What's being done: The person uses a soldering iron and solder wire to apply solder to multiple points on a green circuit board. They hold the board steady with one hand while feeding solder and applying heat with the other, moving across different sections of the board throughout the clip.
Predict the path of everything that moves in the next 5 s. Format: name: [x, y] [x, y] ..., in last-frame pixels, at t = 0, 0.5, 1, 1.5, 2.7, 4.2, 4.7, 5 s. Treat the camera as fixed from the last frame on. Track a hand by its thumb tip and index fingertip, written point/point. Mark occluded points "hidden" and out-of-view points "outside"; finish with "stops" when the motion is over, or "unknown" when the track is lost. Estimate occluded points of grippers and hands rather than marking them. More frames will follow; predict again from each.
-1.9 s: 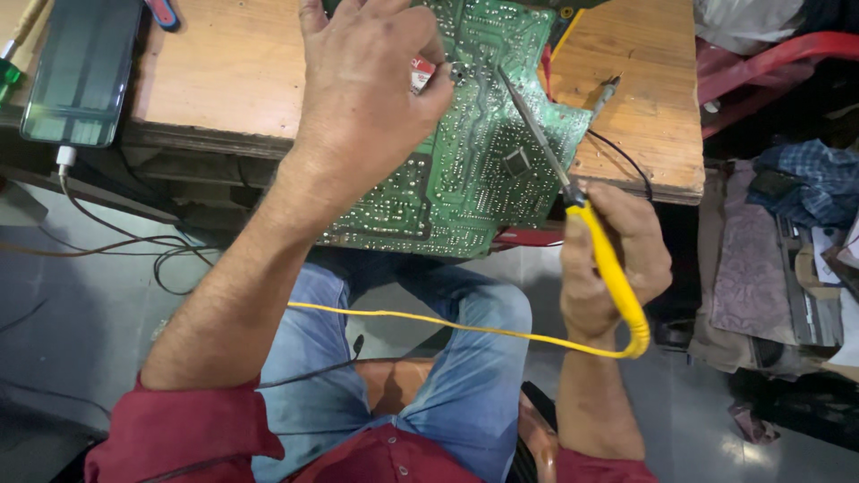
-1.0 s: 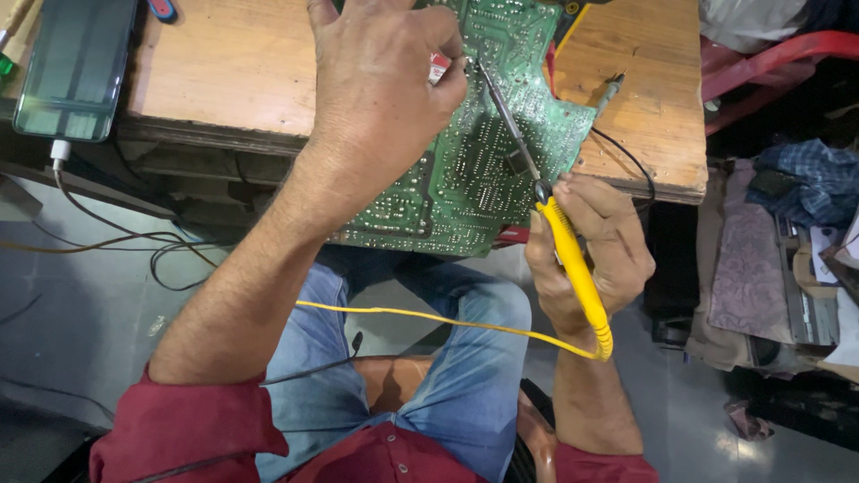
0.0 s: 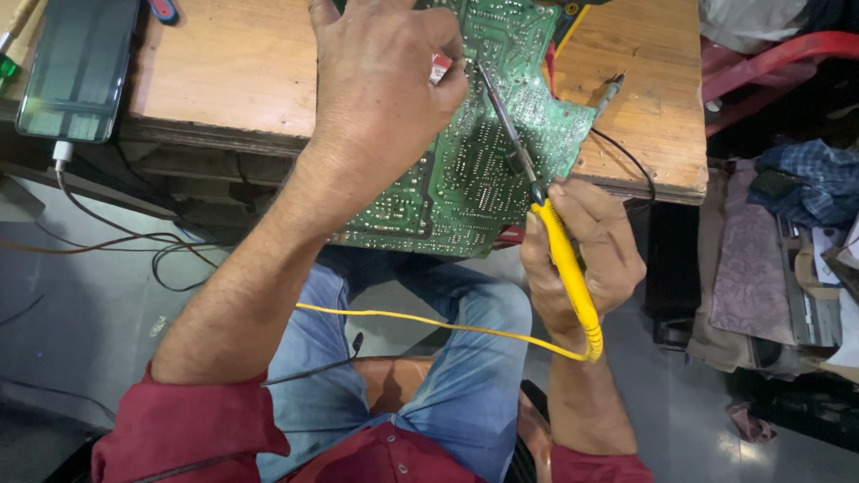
yellow soldering iron: [545, 213] [537, 217] [537, 213] [545, 209] [550, 214] [571, 216] [559, 210] [546, 214]
right hand: [531, 210]/[555, 191] [520, 215]/[545, 198] [522, 213]/[549, 193] [532, 209]/[556, 188] [536, 212]/[559, 192] [570, 213]/[586, 195] [555, 208]/[573, 191] [537, 210]/[560, 194]

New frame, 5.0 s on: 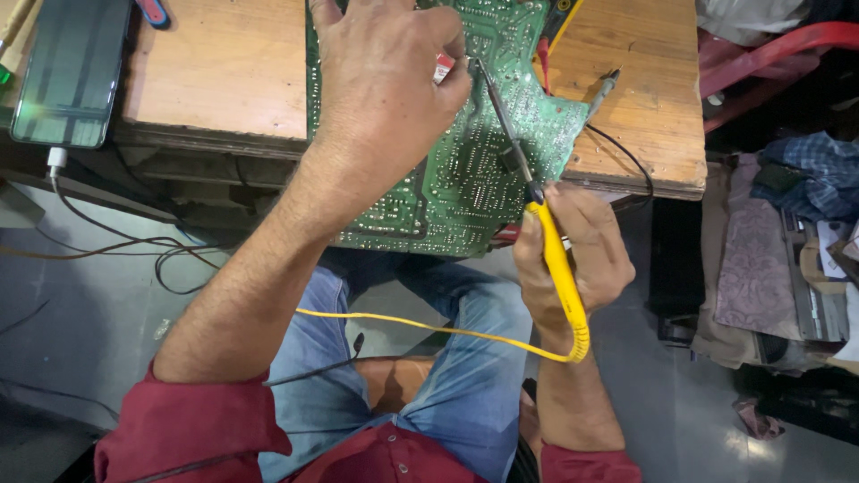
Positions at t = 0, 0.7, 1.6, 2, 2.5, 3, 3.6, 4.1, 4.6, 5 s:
red and white solder wire spool: [443, 67] [442, 68] [441, 68] [441, 69] [441, 69] [441, 71] [441, 70] [439, 72] [436, 74] [427, 75]
left hand: [450, 66]/[449, 59] [449, 68]/[449, 58] [451, 66]/[447, 60] [449, 67]/[445, 62] [451, 67]/[447, 61] [450, 72]/[444, 68] [449, 71]/[445, 67] [453, 71]/[443, 71] [451, 75]/[443, 77] [437, 80]/[430, 75]

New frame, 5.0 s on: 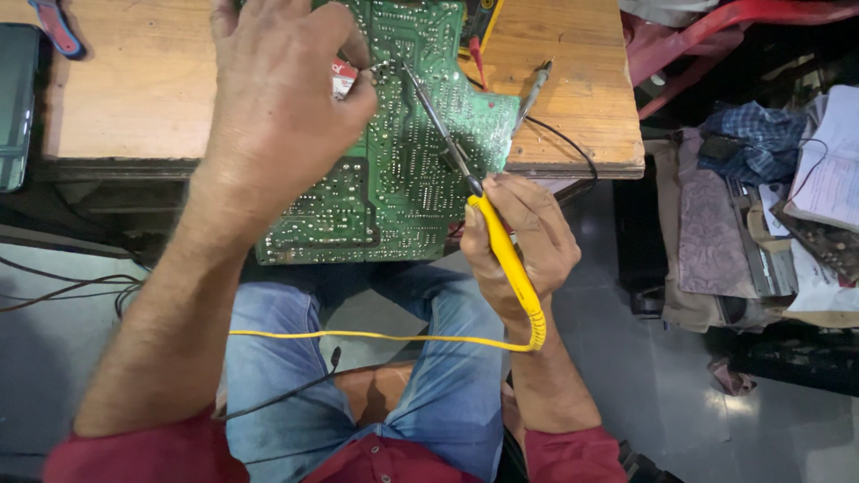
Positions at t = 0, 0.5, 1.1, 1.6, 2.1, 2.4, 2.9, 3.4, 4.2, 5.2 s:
yellow soldering iron: [481, 204] [479, 205] [475, 208] [482, 211] [488, 209] [490, 211] [467, 225] [452, 218] [448, 218] [445, 217]
red and white solder wire spool: [344, 78] [333, 76] [337, 73] [330, 74] [327, 73] [327, 75] [329, 74] [337, 77] stops
left hand: [355, 82]/[346, 77] [347, 81]/[338, 77] [345, 81]/[333, 77] [342, 79]/[338, 73] [337, 79]/[336, 70] [337, 80]/[337, 72] [337, 83]/[330, 74] [343, 84]/[336, 76] stops
right hand: [474, 203]/[491, 183] [472, 204]/[489, 183] [467, 207]/[485, 185] [477, 210]/[494, 190] [477, 210]/[500, 185] [471, 217]/[504, 191] [455, 226]/[474, 205] [441, 219]/[457, 197] [436, 222]/[452, 201] [433, 225]/[450, 201]

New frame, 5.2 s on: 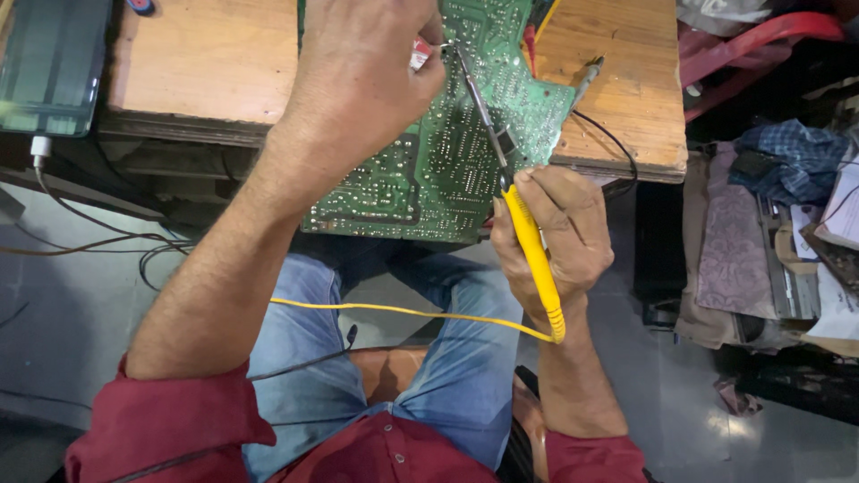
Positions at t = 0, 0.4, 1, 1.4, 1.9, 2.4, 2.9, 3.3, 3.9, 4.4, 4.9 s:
yellow soldering iron: [511, 196] [514, 193] [516, 195] [521, 200] [512, 198] [511, 196] [511, 196] [513, 196] [512, 197] [534, 198] [528, 194]
right hand: [496, 203]/[520, 180] [498, 202]/[523, 175] [500, 199]/[525, 178] [506, 201]/[528, 182] [496, 203]/[520, 179] [494, 203]/[518, 179] [494, 203]/[519, 180] [494, 201]/[519, 179] [495, 199]/[519, 178] [520, 196]/[544, 176] [515, 192]/[539, 171]

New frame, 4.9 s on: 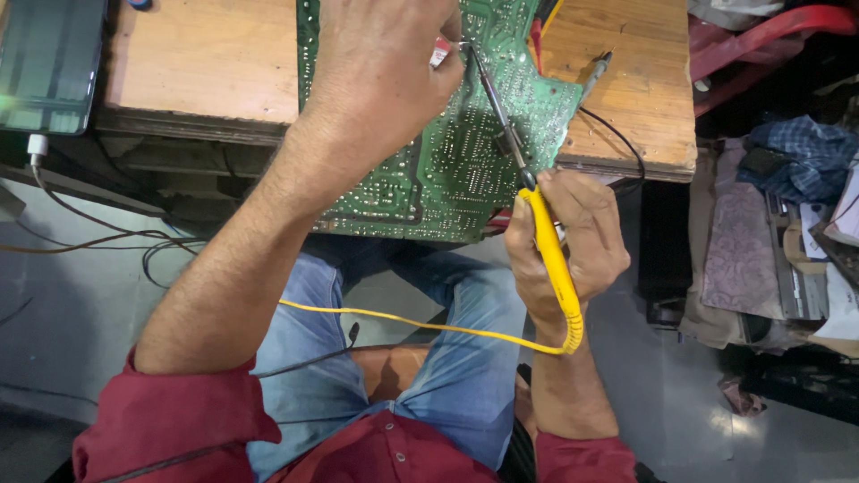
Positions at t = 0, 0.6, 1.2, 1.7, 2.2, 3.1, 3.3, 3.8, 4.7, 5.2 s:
right hand: [520, 197]/[545, 175] [519, 194]/[545, 176] [520, 195]/[545, 177] [520, 195]/[545, 177] [519, 193]/[545, 175] [520, 203]/[544, 184] [530, 201]/[555, 181] [513, 205]/[536, 186] [506, 208]/[529, 190] [506, 202]/[530, 185]

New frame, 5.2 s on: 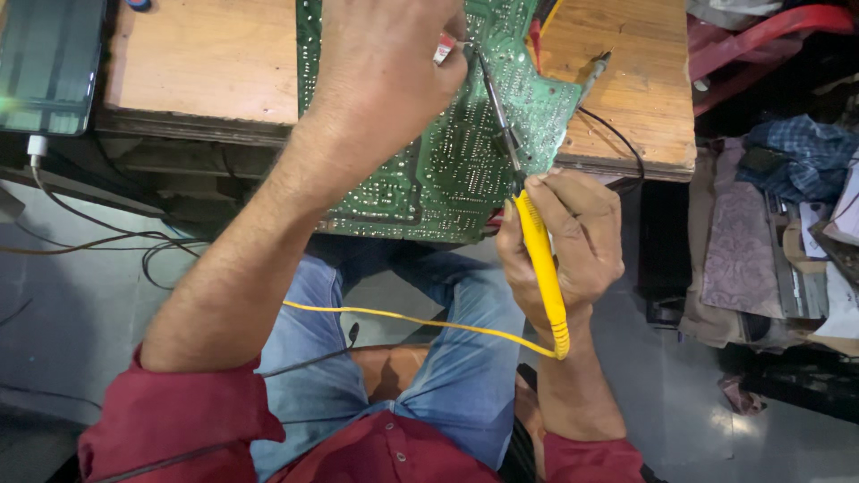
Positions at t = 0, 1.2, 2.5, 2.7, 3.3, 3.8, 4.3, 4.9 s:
right hand: [506, 200]/[529, 183] [503, 199]/[525, 181] [505, 195]/[529, 177] [507, 196]/[530, 178] [526, 202]/[551, 186] [516, 191]/[538, 175] stops

